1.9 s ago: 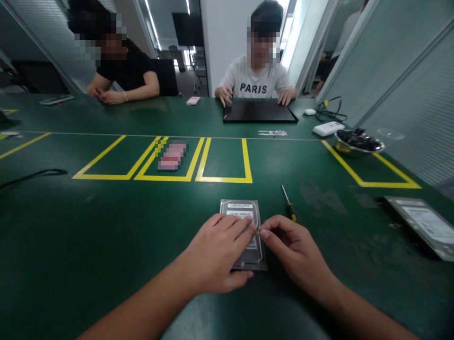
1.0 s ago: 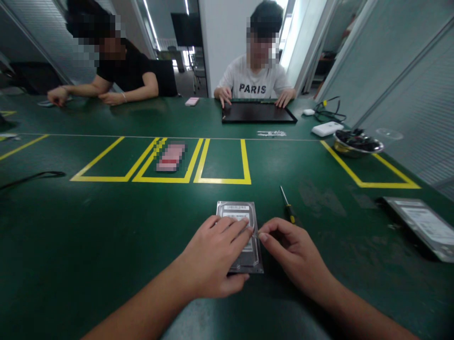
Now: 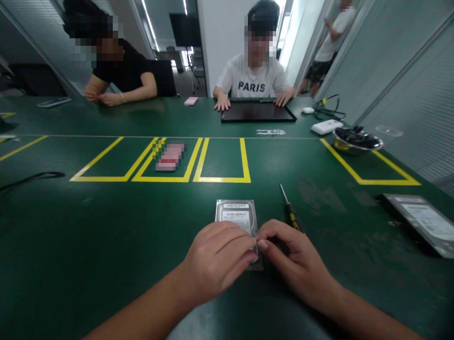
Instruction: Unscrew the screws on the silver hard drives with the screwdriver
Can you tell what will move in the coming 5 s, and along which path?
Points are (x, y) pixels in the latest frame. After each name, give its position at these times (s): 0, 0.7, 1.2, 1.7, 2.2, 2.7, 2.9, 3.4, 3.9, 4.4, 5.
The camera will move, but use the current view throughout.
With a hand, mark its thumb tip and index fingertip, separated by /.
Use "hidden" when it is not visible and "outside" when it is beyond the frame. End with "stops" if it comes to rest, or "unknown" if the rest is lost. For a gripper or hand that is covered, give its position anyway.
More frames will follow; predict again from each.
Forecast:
left hand: (250, 254)/(255, 245) (254, 254)/(260, 250) (254, 253)/(263, 248) (249, 236)/(252, 237) (252, 231)/(253, 235) (257, 229)/(257, 232) stops
right hand: (260, 242)/(259, 250) (262, 248)/(256, 258) (264, 244)/(259, 256) (282, 223)/(285, 215) (292, 225)/(289, 215) stops

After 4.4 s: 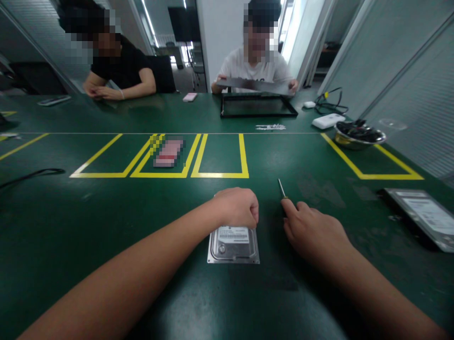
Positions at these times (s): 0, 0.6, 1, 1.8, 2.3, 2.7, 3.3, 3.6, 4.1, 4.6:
black and yellow screwdriver: (284, 196) (284, 196) (283, 197) (283, 196) (282, 195) (299, 196) (286, 202) (285, 204) (284, 207) (274, 217)
left hand: (250, 225)/(254, 226) (249, 225)/(253, 226) (250, 221)/(252, 226) (250, 222)/(252, 226) (254, 249)/(253, 229) (264, 268)/(254, 235) (256, 269)/(254, 233) stops
right hand: (287, 217)/(285, 207) (288, 217)/(286, 208) (287, 217)/(285, 207) (288, 218)/(286, 208) (290, 211)/(287, 203) (315, 186)/(307, 182) (301, 187)/(295, 190) (299, 189)/(291, 190) (297, 196)/(292, 193) (281, 216)/(287, 194)

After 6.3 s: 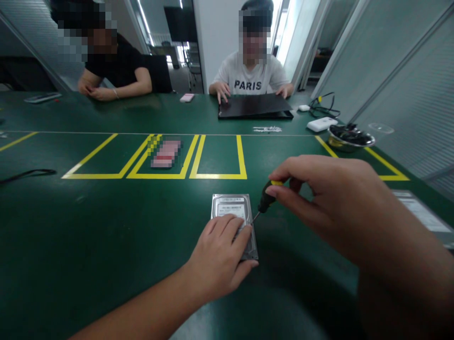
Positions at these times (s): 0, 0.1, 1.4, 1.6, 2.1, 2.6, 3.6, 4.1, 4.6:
right hand: (275, 189)/(275, 192) (274, 188)/(272, 193) (271, 195)/(266, 197) (273, 195)/(267, 196) (275, 195)/(271, 195) (268, 197)/(272, 195) (276, 193)/(274, 194) (277, 193)/(270, 194) (277, 195)/(268, 197)

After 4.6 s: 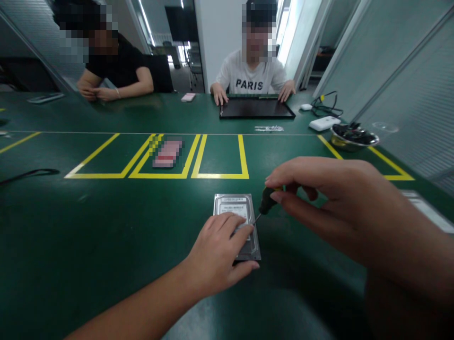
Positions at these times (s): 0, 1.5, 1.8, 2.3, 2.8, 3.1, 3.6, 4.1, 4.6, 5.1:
left hand: (255, 265)/(254, 229) (255, 262)/(255, 229) (255, 263)/(254, 230) (256, 251)/(254, 227) (260, 233)/(256, 219) (260, 232)/(254, 223) stops

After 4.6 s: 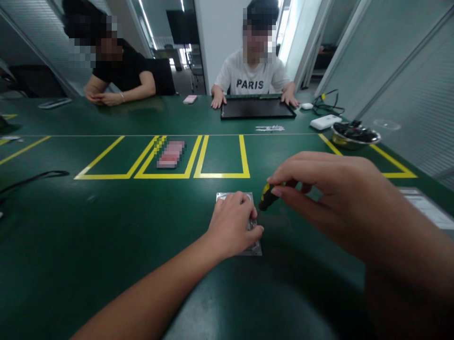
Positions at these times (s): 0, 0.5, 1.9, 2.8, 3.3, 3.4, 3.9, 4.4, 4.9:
right hand: (281, 190)/(275, 196) (271, 193)/(269, 198) (272, 192)/(272, 199) (276, 192)/(271, 193) (279, 193)/(270, 198) (275, 193)/(269, 200) (278, 191)/(268, 195) stops

